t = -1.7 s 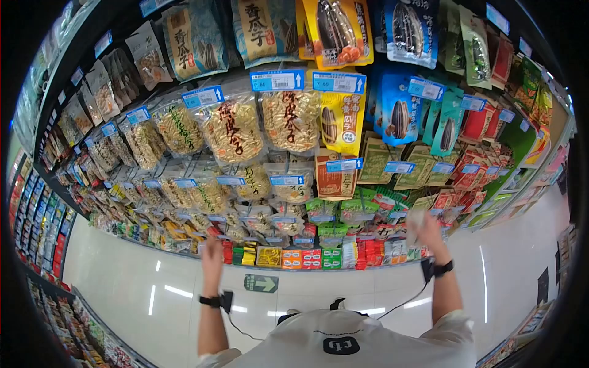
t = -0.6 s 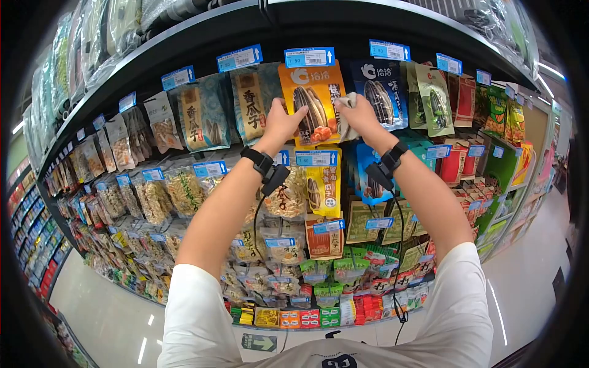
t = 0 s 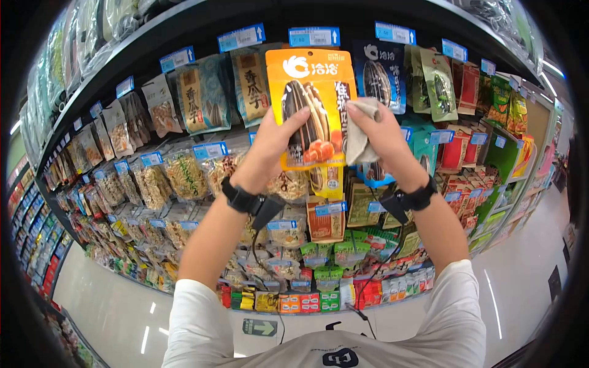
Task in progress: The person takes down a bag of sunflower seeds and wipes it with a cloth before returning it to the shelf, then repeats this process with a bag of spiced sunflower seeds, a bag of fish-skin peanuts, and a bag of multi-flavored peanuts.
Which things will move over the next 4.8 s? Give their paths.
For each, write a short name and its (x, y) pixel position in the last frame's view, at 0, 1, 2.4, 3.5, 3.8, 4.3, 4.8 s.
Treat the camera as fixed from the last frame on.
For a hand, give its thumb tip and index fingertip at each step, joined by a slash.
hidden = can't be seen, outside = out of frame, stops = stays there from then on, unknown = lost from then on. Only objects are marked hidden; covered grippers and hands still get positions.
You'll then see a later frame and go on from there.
orange sunflower seed bag: (311, 109) (308, 257) (285, 236) (285, 237) (281, 238) (279, 242) (278, 243)
gray-white wiping cloth: (361, 132) (297, 238) (294, 261) (315, 259) (313, 252) (304, 258) (308, 258)
left hand: (309, 111)/(309, 102) (304, 264)/(301, 253) (269, 242)/(284, 235) (260, 237)/(280, 230) (275, 241)/(280, 234) stops
right hand: (350, 107)/(349, 106) (303, 223)/(304, 203) (301, 265)/(291, 254) (317, 263)/(311, 248) (320, 259)/(313, 255) (312, 260)/(303, 255) (319, 261)/(305, 256)

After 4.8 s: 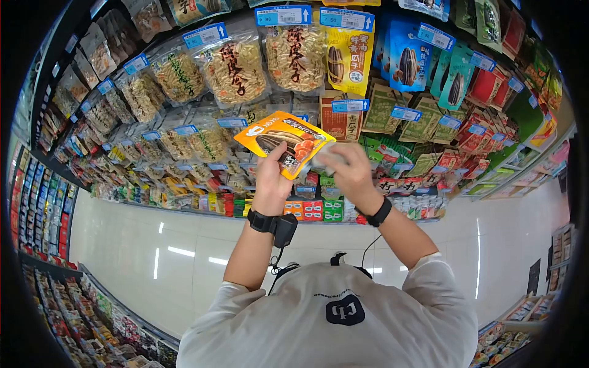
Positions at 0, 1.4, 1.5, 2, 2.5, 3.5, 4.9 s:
orange sunflower seed bag: (286, 143) (307, 147) (315, 154) (330, 164) (315, 161) (293, 139) (337, 43)
gray-white wiping cloth: (324, 161) (348, 139) (322, 150) (310, 144) (335, 139) (325, 146) (395, 79)
left hand: (284, 141)/(288, 132) (306, 160)/(305, 150) (317, 167)/(316, 156) (326, 178)/(324, 169) (320, 175)/(317, 163) (274, 146)/(301, 135) (320, 80)/(283, 35)
right hand: (336, 166)/(322, 158) (339, 140)/(346, 126) (324, 142)/(327, 127) (305, 144)/(309, 108) (331, 136)/(340, 114) (324, 151)/(323, 134) (361, 75)/(376, 51)

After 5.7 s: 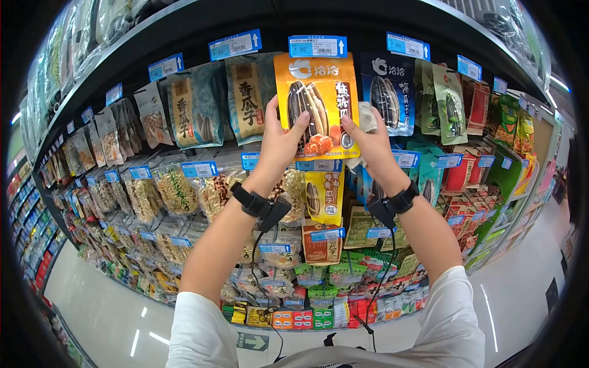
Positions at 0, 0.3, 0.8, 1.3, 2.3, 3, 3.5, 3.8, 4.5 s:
gray-white wiping cloth: (365, 124) (369, 119) (358, 116) (376, 182) (416, 237) (408, 180) (328, 177) (264, 133) (277, 116)
left hand: (308, 113)/(288, 99) (310, 106)/(289, 90) (311, 106)/(286, 97) (266, 241)/(265, 234) (244, 354)/(246, 356) (249, 367)/outside (223, 312)/(223, 312) (189, 224)/(194, 218) (243, 115)/(232, 110)
right hand: (344, 118)/(351, 109) (348, 113)/(353, 103) (339, 110)/(348, 107) (360, 177)/(376, 163) (414, 233)/(419, 205) (413, 183)/(405, 153) (318, 177)/(320, 159) (251, 125)/(258, 117) (264, 106)/(273, 107)

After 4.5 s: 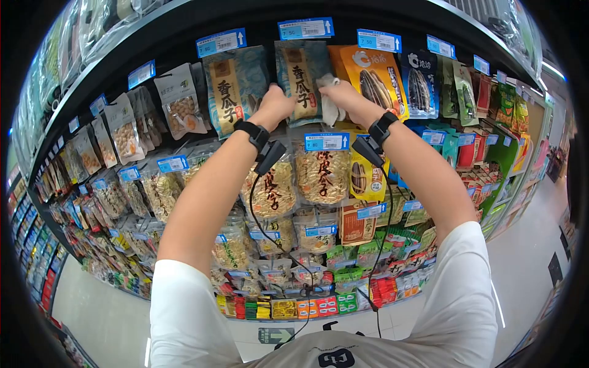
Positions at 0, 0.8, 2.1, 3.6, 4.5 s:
light blue and tan spiced sunflower seed bag: (303, 81) (303, 87) (333, 243) (288, 249) (301, 237)
gray-white wiping cloth: (329, 99) (337, 102) (352, 223) (302, 278) (326, 240)
left hand: (297, 98)/(279, 94) (279, 90)/(277, 86) (329, 257)/(316, 243) (280, 258)/(277, 251) (298, 256)/(291, 246)
right hand: (319, 90)/(322, 92) (324, 85)/(321, 82) (343, 228)/(348, 200) (312, 275)/(308, 257) (323, 239)/(327, 224)

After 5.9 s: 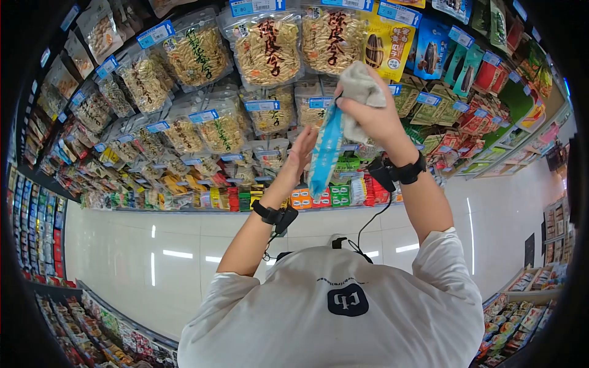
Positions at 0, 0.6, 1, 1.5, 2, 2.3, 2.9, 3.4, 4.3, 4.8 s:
light blue and tan spiced sunflower seed bag: (327, 147) (305, 125) (287, 114) (292, 115) (279, 106) (280, 95) (289, 97) (294, 112) (325, 137) (308, 122)
gray-white wiping cloth: (360, 97) (346, 119) (344, 145) (341, 142) (352, 141) (347, 136) (350, 140) (365, 121) (312, 96) (327, 116)
left hand: (306, 151)/(310, 130) (292, 147)/(291, 136) (278, 135)/(271, 125) (280, 133)/(279, 128) (275, 129)/(261, 120) (288, 129)/(256, 119) (294, 127)/(266, 117) (289, 130)/(272, 117) (318, 156)/(302, 130) (300, 138)/(291, 127)
right hand: (339, 101)/(342, 73) (335, 110)/(341, 94) (333, 139)/(332, 126) (334, 142)/(334, 126) (341, 133)/(339, 124) (330, 134)/(337, 119) (334, 133)/(340, 124) (350, 123)/(357, 108) (321, 107)/(310, 84) (328, 135)/(319, 113)

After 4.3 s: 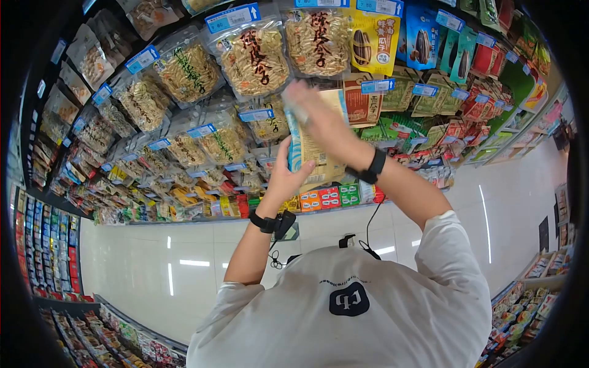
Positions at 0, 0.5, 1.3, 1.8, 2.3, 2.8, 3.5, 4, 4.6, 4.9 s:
light blue and tan spiced sunflower seed bag: (318, 143) (299, 129) (289, 112) (294, 100) (310, 121) (313, 132) (302, 117) (302, 155) (303, 170) (313, 168)
gray-white wiping cloth: (297, 104) (315, 122) (312, 152) (320, 123) (333, 119) (334, 106) (347, 114) (352, 146) (350, 159) (339, 154)
left hand: (312, 162)/(295, 137) (292, 146)/(283, 135) (275, 129)/(276, 118) (298, 131)/(288, 118) (304, 141)/(301, 122) (306, 154)/(302, 132) (277, 152)/(272, 135) (272, 172)/(273, 162) (275, 181)/(276, 182) (299, 184)/(296, 173)
right hand: (309, 113)/(293, 92) (319, 141)/(306, 120) (319, 162)/(307, 154) (319, 129)/(317, 108) (312, 107)/(319, 100) (320, 93)/(325, 85) (330, 99)/(332, 89) (337, 132)/(338, 131) (333, 148)/(335, 148) (324, 147)/(326, 143)

